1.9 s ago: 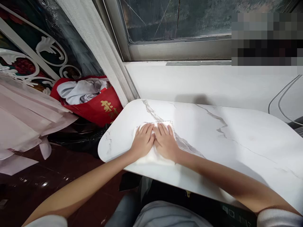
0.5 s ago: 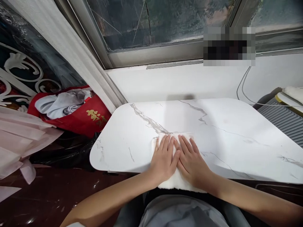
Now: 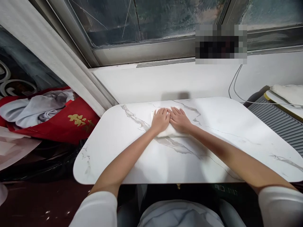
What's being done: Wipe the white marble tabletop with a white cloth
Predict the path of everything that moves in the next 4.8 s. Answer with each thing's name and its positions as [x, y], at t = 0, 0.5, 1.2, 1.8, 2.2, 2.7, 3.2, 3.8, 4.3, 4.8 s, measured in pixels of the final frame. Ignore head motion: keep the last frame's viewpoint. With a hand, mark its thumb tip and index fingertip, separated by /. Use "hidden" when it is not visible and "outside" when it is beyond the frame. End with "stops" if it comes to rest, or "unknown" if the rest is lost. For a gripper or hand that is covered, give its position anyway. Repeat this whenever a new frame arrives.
white folded cloth: [169, 123] [170, 108] [199, 165] [184, 110] [187, 113] [225, 163] [206, 120] [209, 116] [265, 167] [239, 121]
left hand: [168, 114]/[169, 110] [168, 102]/[170, 99] [199, 155]/[199, 139] [181, 103]/[183, 100] [184, 106]/[185, 102] [228, 154]/[220, 138] [207, 112]/[205, 106] [210, 109]/[207, 104] [268, 156]/[256, 139] [241, 111]/[236, 106]
right hand: [170, 117]/[168, 110] [171, 105]/[169, 99] [199, 161]/[193, 141] [184, 105]/[182, 100] [187, 108]/[184, 102] [228, 160]/[226, 140] [209, 114]/[204, 107] [212, 112]/[207, 104] [268, 162]/[265, 143] [242, 116]/[234, 107]

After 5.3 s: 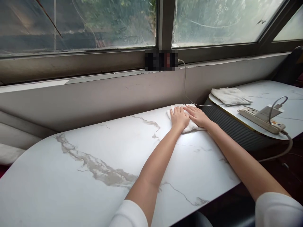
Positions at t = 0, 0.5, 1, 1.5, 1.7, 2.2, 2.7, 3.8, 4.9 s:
white folded cloth: [187, 119] [211, 167] [181, 147] [157, 117] [157, 120] [165, 177] [147, 154] [133, 198] [114, 129]
left hand: [185, 112]/[182, 108] [212, 156]/[205, 141] [180, 138]/[179, 129] [155, 112]/[156, 107] [155, 115]/[155, 109] [162, 166]/[161, 149] [143, 144]/[145, 134] [129, 183]/[132, 163] [107, 122]/[112, 118]
right hand: [187, 114]/[182, 108] [213, 161]/[206, 143] [183, 142]/[179, 130] [159, 113]/[155, 107] [159, 116]/[156, 110] [166, 171]/[160, 151] [147, 150]/[145, 136] [133, 192]/[128, 167] [111, 127]/[111, 120]

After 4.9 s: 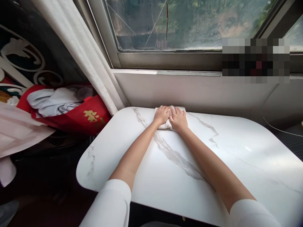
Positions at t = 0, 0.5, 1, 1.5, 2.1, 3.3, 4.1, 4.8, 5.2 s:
white folded cloth: [170, 118] [164, 167] [151, 144] [150, 118] [135, 156] [131, 118] [114, 160] [143, 126] [148, 118]
left hand: [169, 110]/[170, 109] [161, 154]/[165, 143] [150, 135]/[153, 128] [149, 111]/[151, 108] [134, 147]/[139, 137] [130, 112]/[134, 108] [113, 152]/[120, 141] [142, 118]/[145, 114] [146, 111]/[149, 108]
right hand: [171, 116]/[171, 110] [163, 166]/[163, 148] [150, 142]/[151, 130] [149, 115]/[150, 109] [132, 157]/[136, 140] [128, 116]/[132, 110] [107, 165]/[116, 146] [140, 123]/[143, 114] [145, 114]/[148, 108]

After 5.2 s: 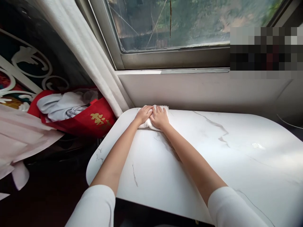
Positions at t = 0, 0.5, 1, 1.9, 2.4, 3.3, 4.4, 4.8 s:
white folded cloth: [153, 118] [157, 147] [168, 159] [176, 123] [206, 188] [199, 120] [233, 137] [230, 126]
left hand: [151, 111]/[154, 108] [156, 137]/[159, 129] [167, 148]/[169, 137] [174, 115]/[175, 112] [207, 171]/[204, 155] [199, 112]/[200, 110] [235, 126]/[232, 122] [230, 117]/[228, 114]
right hand: [151, 115]/[153, 107] [157, 145]/[158, 131] [168, 156]/[166, 140] [176, 119]/[176, 112] [204, 182]/[200, 158] [202, 116]/[198, 110] [237, 131]/[229, 123] [234, 121]/[227, 114]

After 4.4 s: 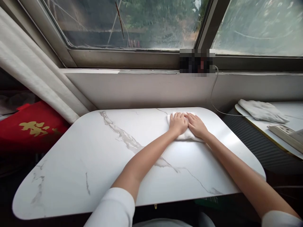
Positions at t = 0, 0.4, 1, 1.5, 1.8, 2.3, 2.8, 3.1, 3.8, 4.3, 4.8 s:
white folded cloth: [185, 127] [184, 119] [229, 172] [215, 137] [205, 117] [206, 128] [208, 167] [190, 141] [173, 116] [174, 170] [157, 137]
left hand: [185, 118]/[184, 115] [183, 111]/[182, 109] [232, 160]/[224, 146] [216, 128]/[213, 123] [204, 110]/[202, 108] [206, 120]/[203, 115] [210, 158]/[206, 145] [190, 132]/[190, 125] [172, 110]/[173, 107] [172, 158]/[175, 145] [156, 128]/[158, 122]
right hand: [187, 122]/[183, 116] [185, 114]/[182, 109] [230, 166]/[221, 149] [217, 132]/[211, 124] [206, 113]/[201, 109] [208, 124]/[203, 117] [211, 163]/[206, 147] [193, 136]/[189, 127] [176, 112]/[173, 107] [176, 164]/[173, 147] [159, 132]/[157, 123]

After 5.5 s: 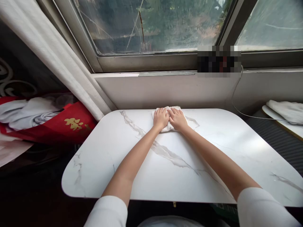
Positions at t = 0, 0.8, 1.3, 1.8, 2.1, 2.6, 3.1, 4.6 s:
white folded cloth: [168, 119] [151, 156] [144, 119] [143, 146] [130, 180] [123, 127] [119, 120] [126, 120]
left hand: [166, 113]/[166, 109] [148, 144]/[152, 136] [140, 111]/[143, 109] [137, 135]/[141, 129] [125, 169]/[130, 153] [120, 119]/[124, 115] [117, 113]/[121, 110] [124, 113]/[127, 111]
right hand: [170, 116]/[168, 111] [150, 152]/[150, 137] [142, 115]/[142, 111] [140, 144]/[140, 132] [126, 183]/[127, 160] [120, 124]/[121, 118] [116, 118]/[119, 112] [124, 117]/[126, 111]

